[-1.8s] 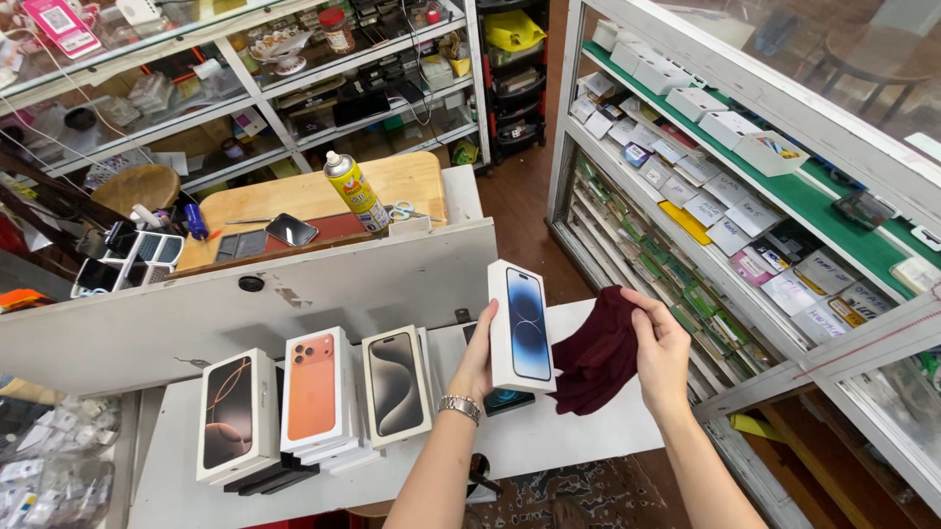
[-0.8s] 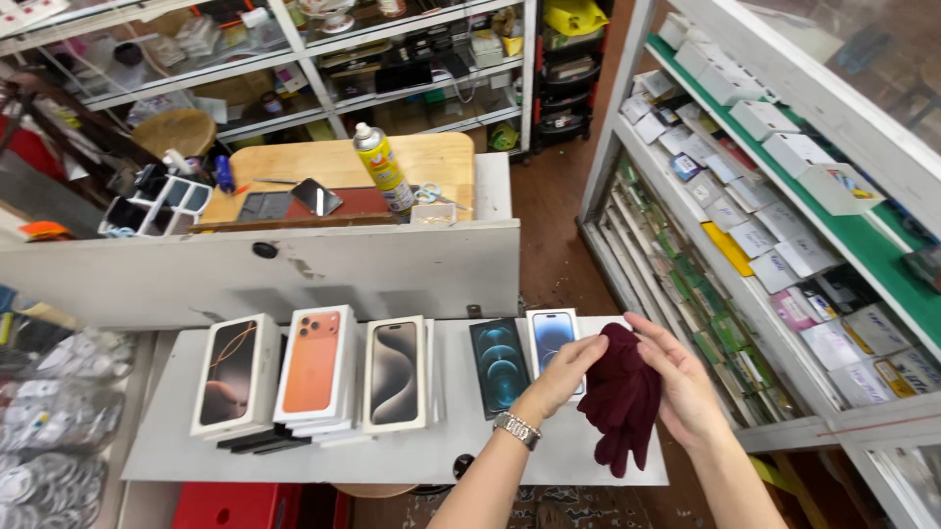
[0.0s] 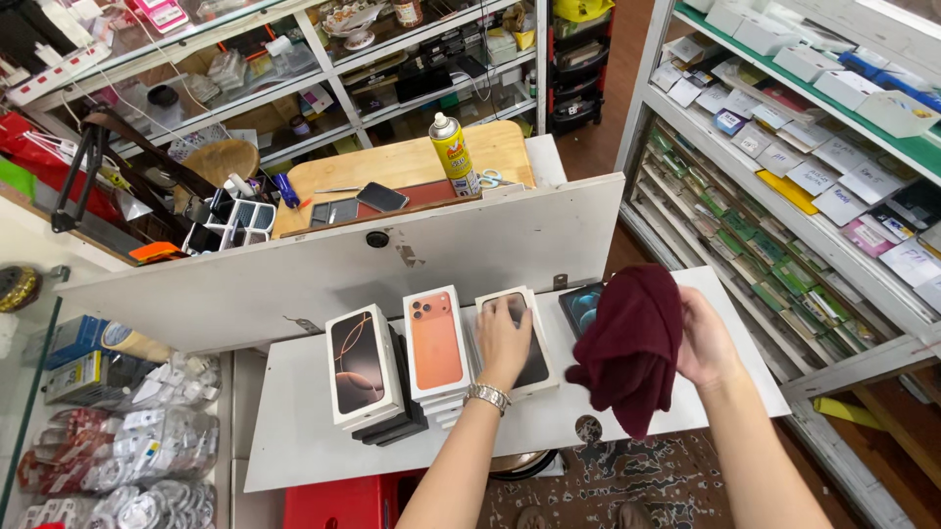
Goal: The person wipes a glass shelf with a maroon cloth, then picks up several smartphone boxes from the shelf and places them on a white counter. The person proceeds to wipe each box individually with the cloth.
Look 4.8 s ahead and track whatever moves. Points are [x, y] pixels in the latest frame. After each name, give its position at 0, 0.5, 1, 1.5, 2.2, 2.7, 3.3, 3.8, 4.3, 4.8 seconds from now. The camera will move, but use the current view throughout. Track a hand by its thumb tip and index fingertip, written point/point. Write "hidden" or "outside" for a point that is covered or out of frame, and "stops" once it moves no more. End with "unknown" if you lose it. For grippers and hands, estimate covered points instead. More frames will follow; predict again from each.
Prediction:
maroon cloth: [629, 345] [608, 363] [561, 342] [561, 296] [563, 336] [595, 318] [596, 317] [561, 325] [550, 291] [558, 284]
cream iPhone box with grey titanium picture: [518, 344] [513, 326] [523, 336] [544, 368] [523, 349] [526, 331] [516, 340] [517, 349] [530, 334] [532, 314]
left hand: [532, 311]/[513, 298] [545, 328]/[472, 295] [500, 309]/[487, 311] [521, 311]/[538, 313] [506, 344]/[515, 318] [539, 344]/[513, 330] [522, 338]/[508, 321] [509, 340]/[514, 309] [543, 334]/[529, 315] [548, 312]/[527, 302]
right hand: [671, 286]/[636, 288] [635, 320]/[607, 319] [546, 366]/[539, 335] [554, 327]/[546, 289] [544, 373]/[542, 347] [590, 313]/[584, 308] [559, 373]/[549, 357] [531, 331]/[534, 347] [544, 266]/[548, 297] [556, 256]/[553, 282]

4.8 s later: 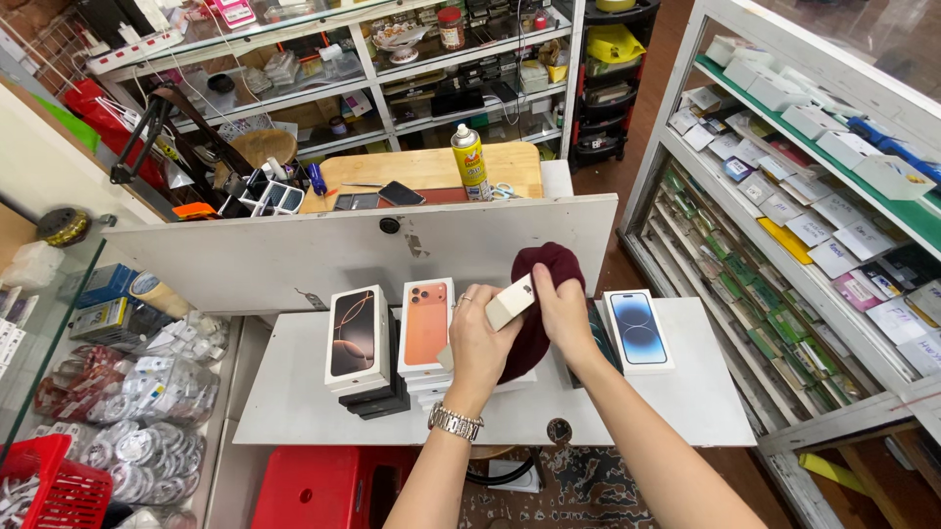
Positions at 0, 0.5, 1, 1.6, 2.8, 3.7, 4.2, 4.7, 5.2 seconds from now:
maroon cloth: [538, 291] [562, 326] [530, 306] [555, 300] [524, 375] [543, 298] [564, 308] [549, 357] [716, 426]
cream iPhone box with grey titanium picture: [503, 309] [504, 327] [499, 333] [510, 354] [456, 310] [505, 357] [482, 336] [508, 319] [609, 333]
left hand: [521, 312]/[503, 300] [495, 286]/[469, 270] [486, 284]/[517, 283] [484, 298]/[519, 300] [409, 278]/[453, 263] [492, 298]/[522, 305] [443, 289]/[491, 292] [466, 286]/[495, 278] [582, 304]/[600, 313]
right hand: [539, 264]/[535, 289] [525, 343]/[536, 310] [512, 327]/[510, 351] [531, 301]/[527, 298] [534, 335]/[517, 341] [524, 316]/[525, 297] [587, 274]/[566, 279] [558, 330]/[545, 346] [751, 393]/[731, 395]

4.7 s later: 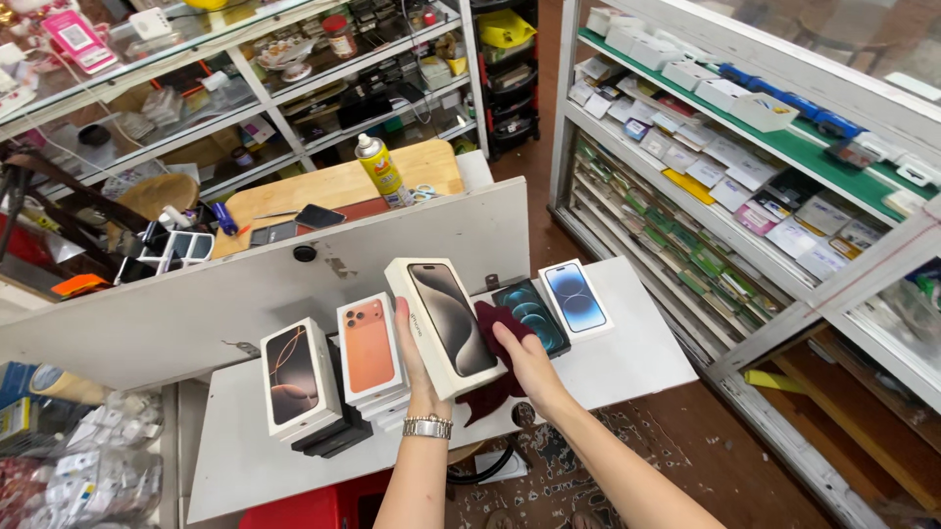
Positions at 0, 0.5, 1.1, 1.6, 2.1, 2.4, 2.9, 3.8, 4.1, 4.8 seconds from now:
maroon cloth: [496, 353] [659, 382] [669, 353] [598, 312] [531, 369] [530, 389] [525, 359] [488, 325] [522, 317] [489, 312]
cream iPhone box with grey titanium picture: [445, 325] [552, 316] [569, 306] [574, 296] stops
white iPhone box with purple screen picture: [465, 339] [465, 339] [465, 339] [465, 339] [457, 327] [450, 323] [462, 337] [448, 346] [443, 326] [401, 356]
left hand: [397, 300]/[427, 286] [521, 294]/[540, 299] [554, 288]/[528, 290] [565, 320]/[570, 303] [501, 354]/[439, 324] [490, 358]/[420, 326] [469, 356]/[407, 321] [457, 356]/[442, 334] [440, 360]/[426, 332] [440, 369]/[437, 327]
right hand: [498, 324]/[491, 343] [682, 345]/[667, 351] [688, 316]/[669, 331] [584, 304]/[575, 333] [530, 329]/[523, 356] [516, 352]/[512, 376] [504, 368]/[501, 352] [481, 329]/[472, 308] [511, 325]/[502, 306] [478, 326]/[470, 307]

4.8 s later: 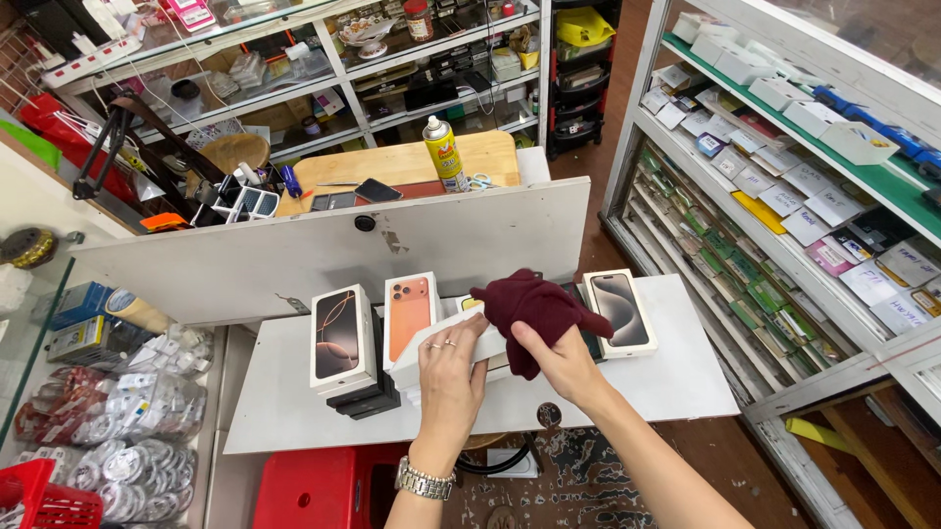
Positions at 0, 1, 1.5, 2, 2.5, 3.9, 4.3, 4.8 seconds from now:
maroon cloth: [535, 312] [559, 331] [542, 342] [548, 315] [572, 311] [671, 387] [642, 386] [573, 374]
white iPhone box with purple screen picture: [445, 344] [467, 311] [483, 305] [486, 301] [510, 326] [556, 311] [553, 295] [553, 295]
left hand: [480, 362]/[482, 320] [426, 295]/[443, 286] [452, 292]/[475, 282] [468, 290]/[493, 291] [486, 301]/[507, 303] [530, 305]/[511, 297] [509, 300]/[506, 307] [516, 347]/[456, 315]
right hand: [523, 324]/[516, 305] [568, 285]/[554, 289] [499, 369]/[501, 354] [502, 330]/[506, 320] [582, 265]/[568, 263] [700, 339]/[686, 346] [651, 330]/[634, 345] [571, 339]/[560, 357]

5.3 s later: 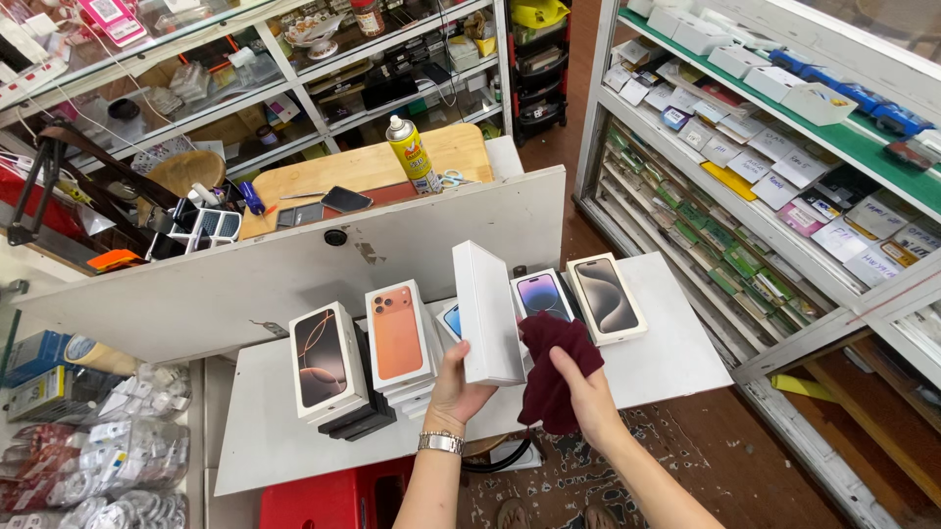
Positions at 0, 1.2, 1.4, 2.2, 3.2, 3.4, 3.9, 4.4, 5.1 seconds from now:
maroon cloth: [554, 367] [529, 369] [530, 343] [513, 330] [519, 322] [519, 317] [528, 297] [511, 323] [513, 347]
white iPhone box with gold screen picture: [488, 313] [452, 315] [448, 317] [471, 344] [483, 380] [489, 382] [445, 360] [461, 353] [440, 345]
left hand: [466, 338]/[497, 318] [475, 311]/[423, 295] [474, 309]/[425, 295] [445, 310]/[470, 298] [513, 383]/[465, 306] [517, 399]/[468, 314] [482, 387]/[416, 310] [493, 384]/[435, 308] [478, 369]/[417, 306]
right hand: [554, 352]/[539, 335] [513, 350]/[506, 337] [500, 349]/[496, 335] [502, 354]/[497, 330] [516, 333]/[508, 314] [514, 318]/[508, 299] [566, 248]/[524, 252] [524, 286]/[489, 291] [500, 347]/[485, 317]

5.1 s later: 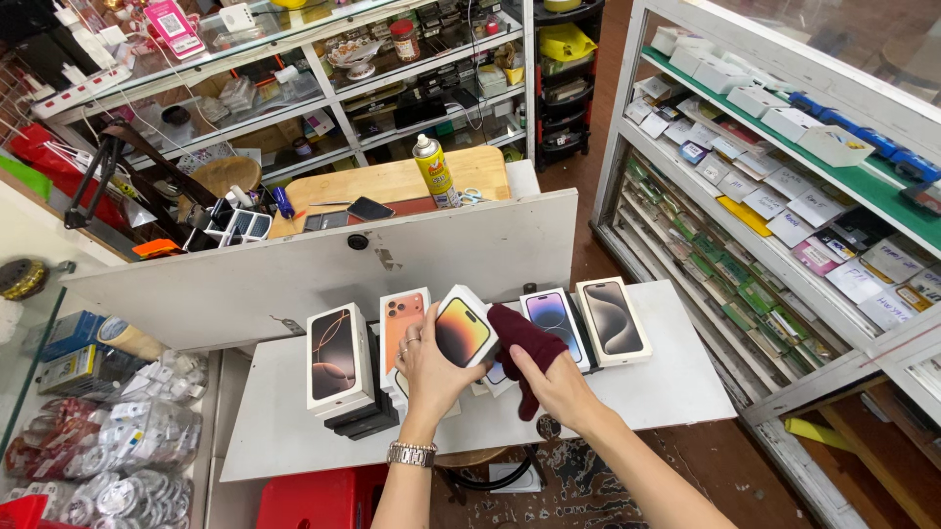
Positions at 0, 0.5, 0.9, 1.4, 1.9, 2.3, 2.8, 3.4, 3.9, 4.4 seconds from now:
maroon cloth: [526, 348] [587, 414] [541, 358] [525, 364] [539, 342] [521, 350] [535, 348] [528, 327] [539, 325] [528, 353]
white iPhone box with gold screen picture: [460, 334] [462, 330] [484, 331] [487, 351] [480, 339] [479, 334] [486, 333] [498, 342] [488, 337] [476, 334]
left hand: [490, 368]/[438, 305] [494, 366]/[431, 296] [509, 374]/[462, 297] [508, 395]/[474, 309] [502, 383]/[454, 304] [500, 376]/[453, 301] [509, 370]/[456, 297] [519, 386]/[473, 303] [516, 369]/[459, 301] [477, 302]/[452, 295]
right hand: [514, 345]/[501, 319] [555, 375]/[571, 368] [548, 346]/[538, 320] [501, 311]/[507, 295] [541, 293]/[535, 285] [515, 315]/[518, 305] [523, 303]/[520, 302] [499, 298]/[507, 288] [514, 289]/[514, 281] [530, 307]/[525, 296]

